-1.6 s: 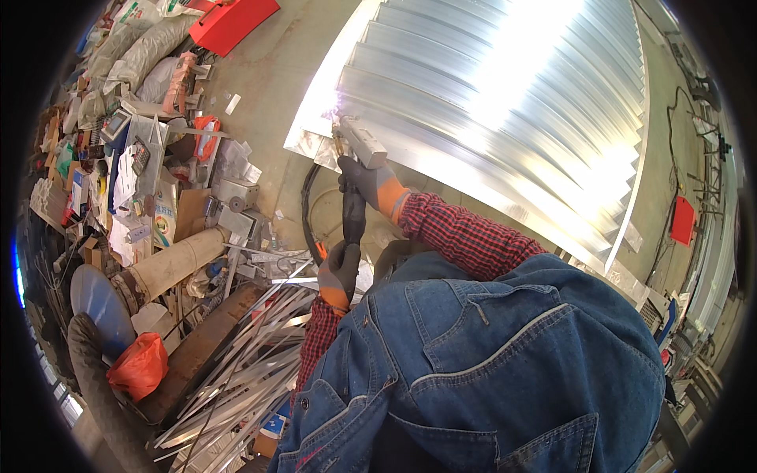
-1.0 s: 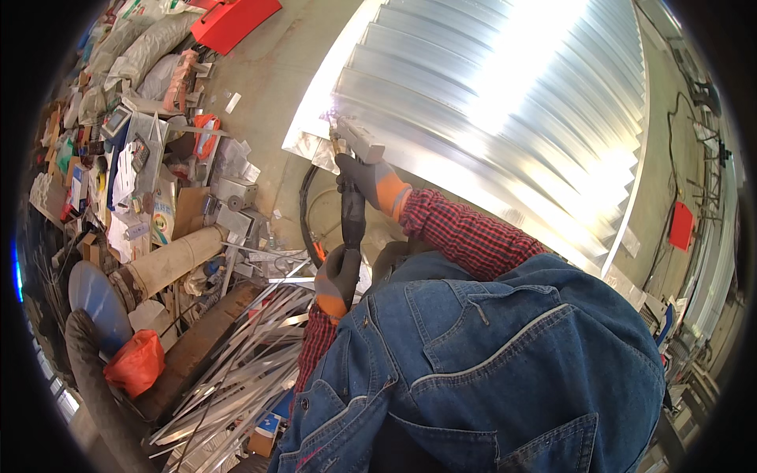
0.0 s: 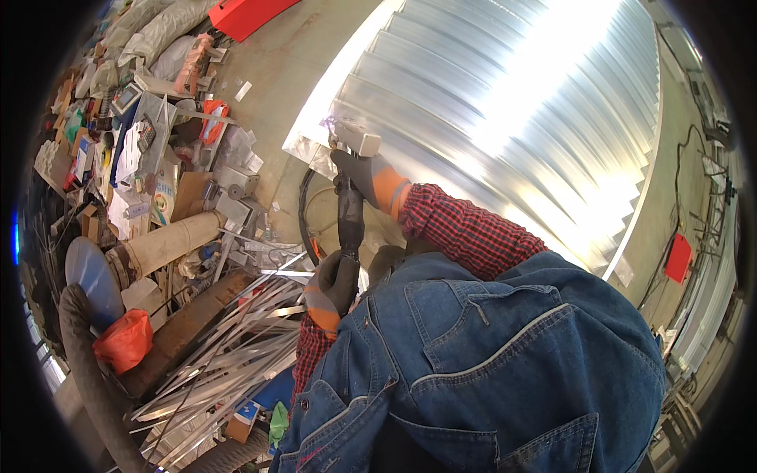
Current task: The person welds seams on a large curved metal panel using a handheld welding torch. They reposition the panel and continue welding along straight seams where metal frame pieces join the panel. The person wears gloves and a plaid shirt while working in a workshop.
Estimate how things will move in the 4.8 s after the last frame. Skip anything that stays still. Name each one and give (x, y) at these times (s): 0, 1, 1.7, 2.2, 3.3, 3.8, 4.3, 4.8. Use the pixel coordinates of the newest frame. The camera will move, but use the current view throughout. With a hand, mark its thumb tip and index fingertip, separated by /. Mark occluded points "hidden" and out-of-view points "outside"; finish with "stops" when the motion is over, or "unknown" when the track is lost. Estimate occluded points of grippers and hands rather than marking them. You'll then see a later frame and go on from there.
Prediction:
handheld welding torch: (351, 142) (395, 138) (527, 238) (571, 305) (609, 432) (635, 389) (599, 335) (599, 331)
black wrapped torch cable: (350, 241) (348, 268) (306, 255) (375, 345) (533, 222) (544, 240) (538, 290) (542, 299)
left hand: (352, 261)/(352, 258) (304, 266)/(305, 269) (219, 204)/(218, 183) (206, 19)/outside (527, 144)/(522, 145) (541, 161)/(528, 147) (533, 227)/(504, 209) (556, 205)/(541, 177)
right hand: (335, 154)/(336, 164) (384, 145)/(375, 153) (518, 231)/(504, 227) (569, 302)/(565, 299) (604, 432)/(605, 422) (629, 388)/(628, 381) (591, 346)/(597, 335) (593, 341)/(596, 329)

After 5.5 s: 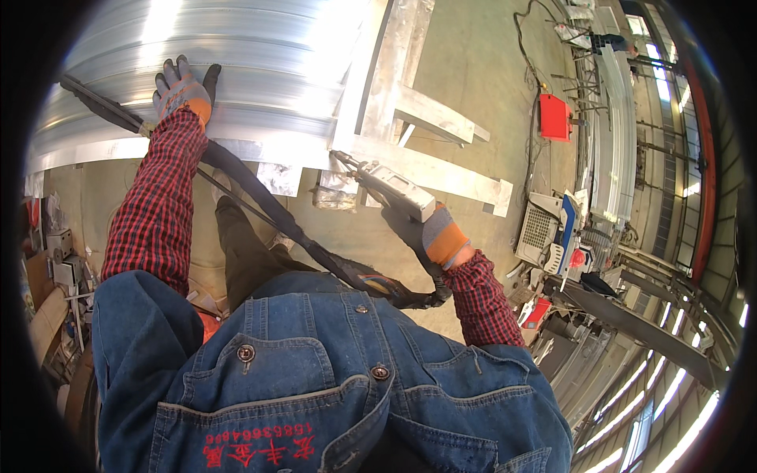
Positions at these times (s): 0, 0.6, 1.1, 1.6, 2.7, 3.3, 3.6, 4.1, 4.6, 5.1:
handheld welding torch: (393, 190) (394, 191) (394, 191) (397, 196) (401, 201) (402, 207) (403, 209) (407, 216) (400, 208) (389, 208)
right hand: (388, 212)/(387, 192) (389, 212)/(387, 193) (389, 213)/(387, 193) (391, 219)/(391, 200) (394, 226)/(395, 208) (395, 230)/(396, 210) (396, 234)/(398, 216) (399, 239)/(401, 216) (390, 230)/(393, 210) (381, 229)/(385, 207)

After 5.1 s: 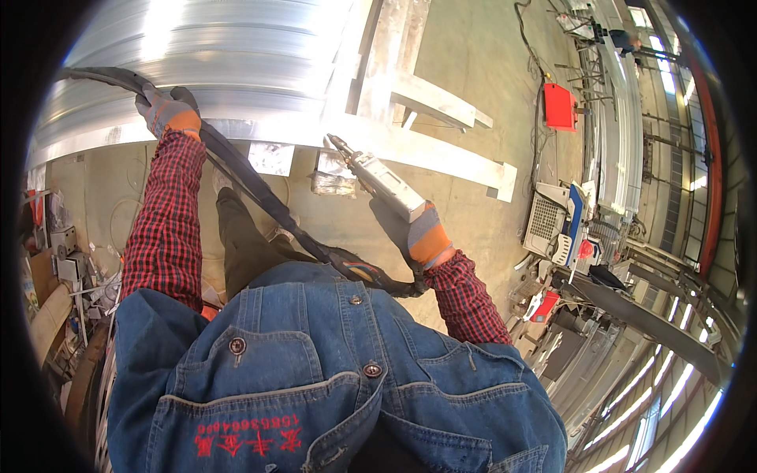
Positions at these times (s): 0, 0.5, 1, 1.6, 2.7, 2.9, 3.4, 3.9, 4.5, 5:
handheld welding torch: (383, 184) (380, 181) (379, 178) (380, 176) (388, 182) (388, 184) (390, 187) (392, 189) (400, 192) (388, 178)
right hand: (375, 206)/(379, 184) (376, 205)/(375, 185) (373, 201)/(372, 181) (373, 196)/(376, 180) (379, 204)/(382, 190) (381, 206)/(384, 193) (383, 210)/(385, 197) (384, 213)/(385, 198) (390, 213)/(393, 193) (382, 201)/(382, 176)

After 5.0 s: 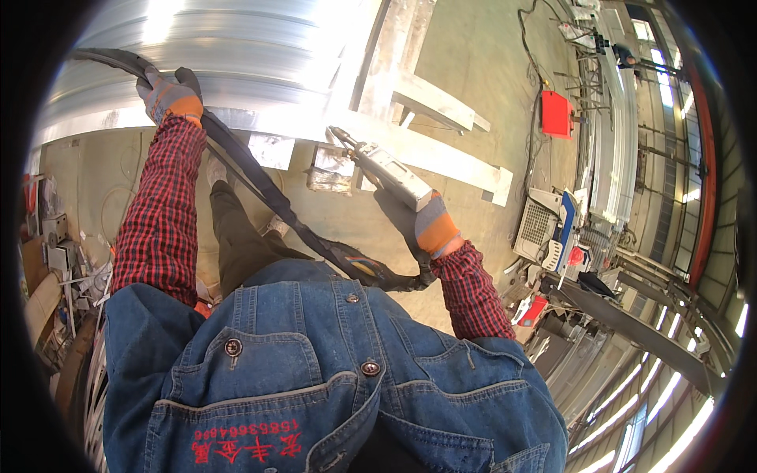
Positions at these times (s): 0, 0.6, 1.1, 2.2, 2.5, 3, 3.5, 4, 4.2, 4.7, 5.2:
handheld welding torch: (389, 176) (389, 174) (391, 176) (398, 187) (399, 188) (401, 199) (364, 211) (360, 217) (369, 226) (536, 355) (520, 348)
black wrapped torch cable: (250, 167) (249, 167) (249, 167) (249, 170) (250, 170) (249, 171) (243, 176) (236, 176) (228, 173) (264, 190) (328, 189)
left hand: (179, 70)/(151, 66) (180, 69)/(152, 69) (178, 71)/(150, 68) (178, 70)/(150, 68) (175, 74)/(151, 68) (178, 72)/(152, 68) (175, 73)/(150, 72) (171, 77)/(145, 75) (172, 73)/(147, 74) outside (374, 49)/(365, 40)
right hand: (382, 199)/(384, 174) (381, 197)/(382, 174) (383, 198)/(384, 173) (389, 207)/(391, 187) (390, 209)/(392, 190) (392, 222)/(394, 203) (358, 231)/(365, 215) (349, 244)/(351, 230) (360, 252)/(364, 237) (531, 354)/(527, 342) (520, 348)/(516, 338)

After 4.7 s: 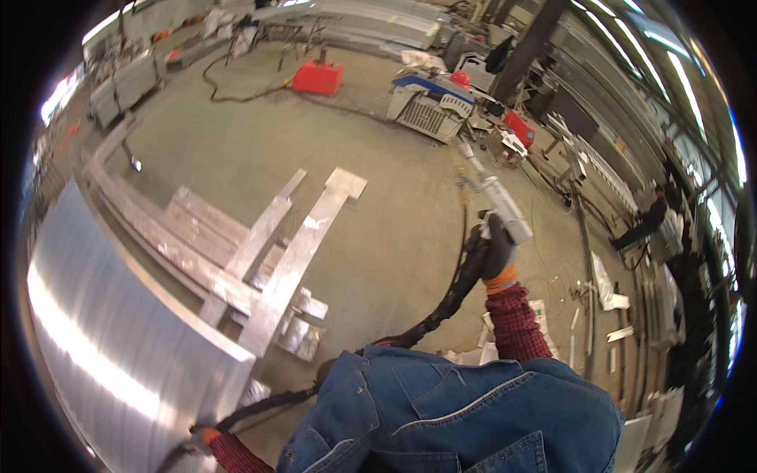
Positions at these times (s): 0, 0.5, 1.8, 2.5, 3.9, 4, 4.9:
handheld welding torch: (498, 209) (503, 207) (316, 165) (259, 181) (294, 128) (282, 125) (181, 117)
black wrapped torch cable: (296, 397) (291, 365) (273, 308) (179, 320) (193, 255) (187, 247) (121, 261)
left hand: (159, 330)/(160, 338) (194, 318)/(190, 319) (327, 194)/(311, 186) (263, 175)/(244, 183) (244, 154)/(242, 164) (241, 149)/(235, 158) (161, 126)/(153, 144)
right hand: (491, 218)/(479, 218) (503, 208)/(490, 210) (380, 160)/(369, 161) (382, 126)/(381, 133) (206, 142)/(212, 141) (194, 149)/(198, 151) (104, 223)/(115, 219)

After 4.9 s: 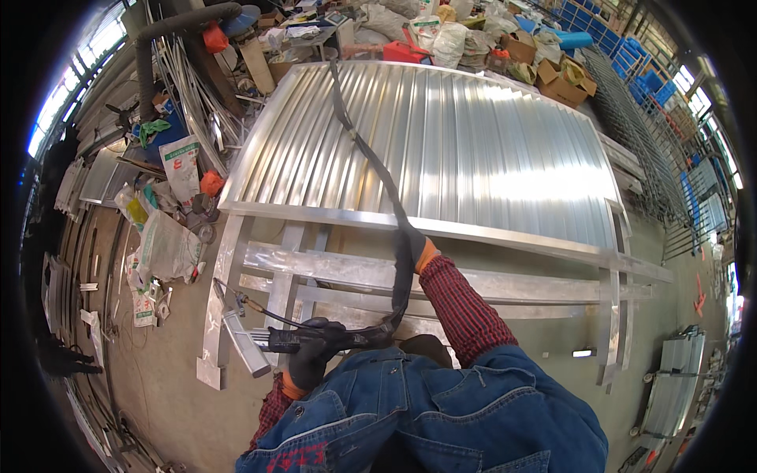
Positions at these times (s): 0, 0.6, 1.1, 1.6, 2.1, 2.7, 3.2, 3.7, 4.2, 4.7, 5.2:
handheld welding torch: (251, 342) (408, 253) (417, 235) (372, 246) (342, 196) (260, 148) (238, 159) (241, 179) stops
black wrapped torch cable: (400, 219) (622, 238) (591, 247) (428, 104) stops
left hand: (318, 345)/(327, 322) (465, 291)/(477, 274) (478, 289)/(485, 283) (435, 286)/(441, 271) (370, 227)/(379, 219) (279, 221)/(284, 234) (279, 226)/(284, 228) (283, 228)/(284, 226) (296, 233)/(296, 231) (306, 238)/(305, 239) (312, 247)/(312, 249)
right hand: (404, 219)/(397, 236) (632, 246)/(624, 246) (562, 287)/(560, 292) (403, 263)/(399, 235) (333, 204)/(334, 187) (262, 156)/(269, 156) (245, 159)/(245, 171) (249, 183)/(248, 185) (241, 175)/(244, 186) (239, 178)/(243, 188) (244, 182)/(242, 185)

